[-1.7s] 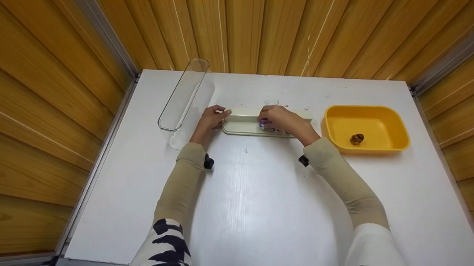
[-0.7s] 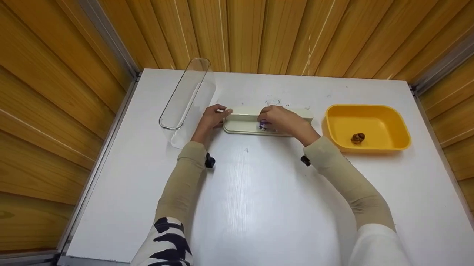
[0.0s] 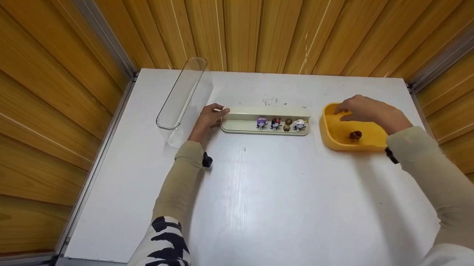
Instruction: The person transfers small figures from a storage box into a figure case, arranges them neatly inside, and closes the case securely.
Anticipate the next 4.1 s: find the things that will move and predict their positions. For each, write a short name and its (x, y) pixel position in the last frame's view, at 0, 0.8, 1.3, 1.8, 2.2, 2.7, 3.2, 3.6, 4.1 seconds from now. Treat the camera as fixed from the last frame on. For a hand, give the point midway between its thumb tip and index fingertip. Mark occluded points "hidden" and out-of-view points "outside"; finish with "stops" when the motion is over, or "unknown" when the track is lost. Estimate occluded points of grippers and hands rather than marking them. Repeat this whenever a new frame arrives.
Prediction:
brown figure: (355, 135) (355, 136) (354, 137) (353, 138) (353, 137) (356, 133) (352, 120) (347, 121) (333, 112)
right hand: (341, 121) (362, 131) (359, 136) (357, 135) (358, 136) (360, 132) (359, 121) (353, 121) (338, 117)

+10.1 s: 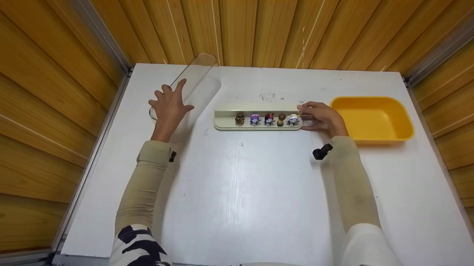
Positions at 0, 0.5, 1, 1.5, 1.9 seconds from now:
clear plastic case cover: (186, 93) (196, 89) (224, 75) (248, 84) (254, 88)
left hand: (193, 96) (200, 94) (211, 89) (228, 96) (234, 99)

